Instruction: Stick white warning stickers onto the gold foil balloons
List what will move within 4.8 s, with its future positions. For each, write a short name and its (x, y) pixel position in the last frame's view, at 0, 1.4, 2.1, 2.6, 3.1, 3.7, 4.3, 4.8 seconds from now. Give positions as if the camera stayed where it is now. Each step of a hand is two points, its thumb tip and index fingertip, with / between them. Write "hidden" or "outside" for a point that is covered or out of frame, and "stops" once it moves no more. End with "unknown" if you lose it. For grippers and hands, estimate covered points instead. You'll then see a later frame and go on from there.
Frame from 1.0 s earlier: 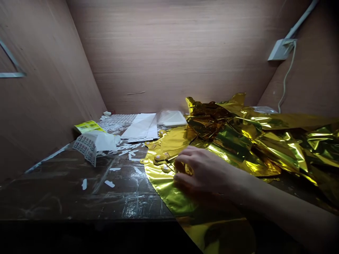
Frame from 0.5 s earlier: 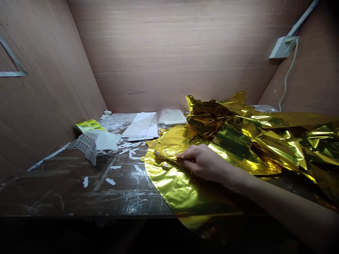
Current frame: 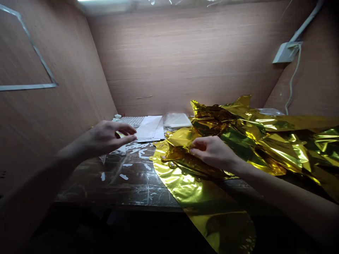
white warning sticker sheet: (103, 158) (122, 141) (163, 142) (165, 156) (156, 167) (142, 158) (138, 172) (144, 170)
stack of gold foil balloons: (191, 157) (196, 166) (196, 166) (196, 166) (196, 166) (196, 166) (197, 165) (201, 163)
left hand: (133, 142)/(131, 136) (123, 116)/(114, 110) (169, 131)/(161, 111) (176, 144)/(175, 144) (174, 147)/(170, 151) (164, 148)/(155, 154) (155, 162)/(171, 165) (163, 159)/(172, 160)
right hand: (193, 152)/(193, 156) (182, 153)/(177, 143) (178, 137)/(179, 129) (176, 145)/(177, 137) (178, 147)/(175, 148) (185, 135)/(184, 136) (183, 160)/(175, 136) (198, 157)/(189, 128)

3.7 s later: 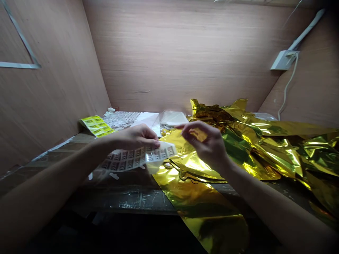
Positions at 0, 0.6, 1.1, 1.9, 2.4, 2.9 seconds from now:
white warning sticker sheet: (135, 157) (129, 171) (136, 170) (141, 169) (132, 174) (132, 174)
left hand: (160, 146)/(149, 152) (149, 161)/(165, 165) (157, 158)/(167, 160) (164, 164)/(171, 162) (155, 166)/(164, 165) (155, 167)/(163, 165)
right hand: (184, 134)/(183, 135) (178, 160)/(172, 134) (193, 157)/(186, 127) (173, 139)/(171, 142) (172, 153)/(175, 159) (171, 153)/(173, 159)

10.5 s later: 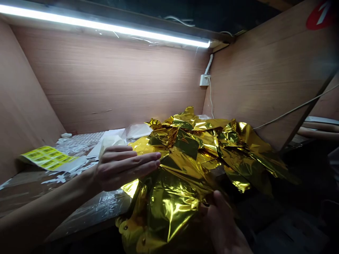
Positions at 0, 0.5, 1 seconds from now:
white warning sticker sheet: (112, 143) (88, 172) (43, 171)
stack of gold foil balloons: (169, 205) (183, 204) (151, 124)
left hand: (143, 162)/(161, 162) (113, 215)/(140, 205) (107, 151)/(121, 142)

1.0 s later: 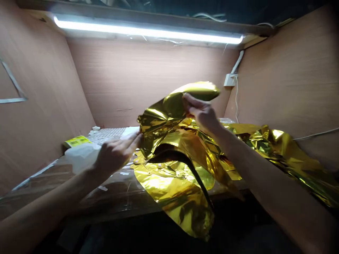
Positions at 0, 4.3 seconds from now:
stack of gold foil balloons: (172, 123) outside
left hand: (131, 145)/(144, 138) outside
right hand: (182, 111)/(178, 101) outside

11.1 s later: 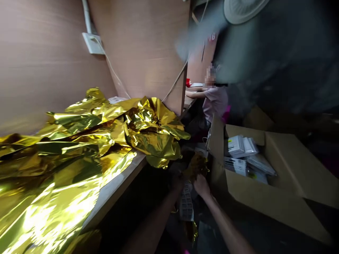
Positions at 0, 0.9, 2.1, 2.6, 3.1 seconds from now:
right hand: (190, 178)/(191, 175) outside outside (34, 205)/(17, 212) (11, 206)/(16, 186)

